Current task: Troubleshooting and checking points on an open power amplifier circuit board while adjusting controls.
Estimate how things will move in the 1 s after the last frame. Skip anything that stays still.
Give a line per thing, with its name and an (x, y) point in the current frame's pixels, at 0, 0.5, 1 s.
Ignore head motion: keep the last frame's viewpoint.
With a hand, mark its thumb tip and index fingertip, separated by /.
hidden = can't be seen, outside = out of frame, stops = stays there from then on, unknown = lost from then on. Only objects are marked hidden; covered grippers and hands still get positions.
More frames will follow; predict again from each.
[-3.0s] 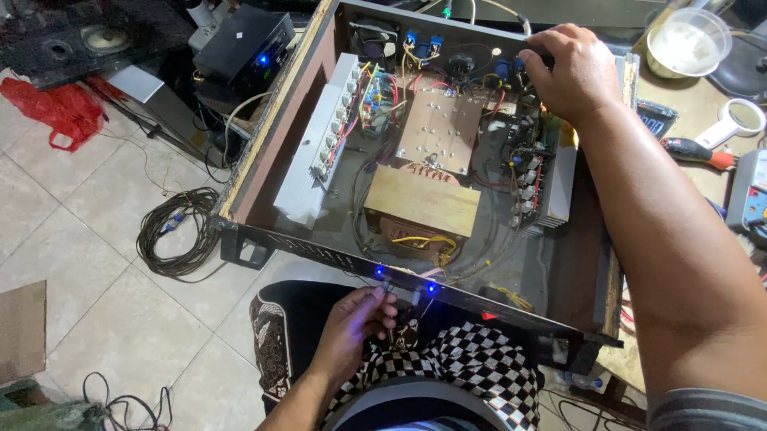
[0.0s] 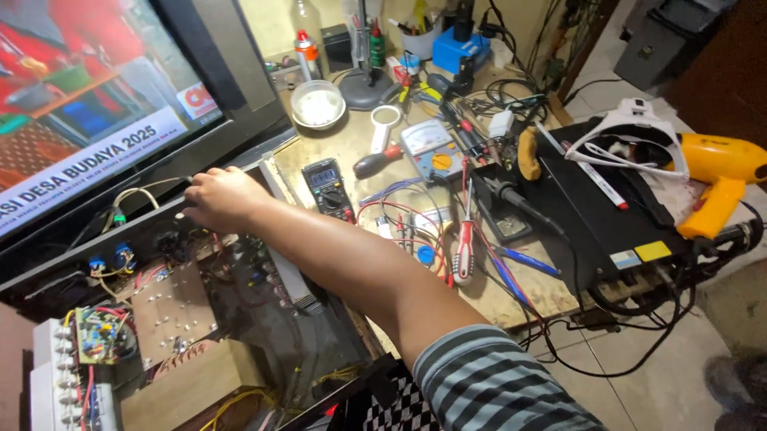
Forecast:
right hand: (188, 213)/(193, 200) (181, 185)/(188, 170) (390, 231)/(380, 213)

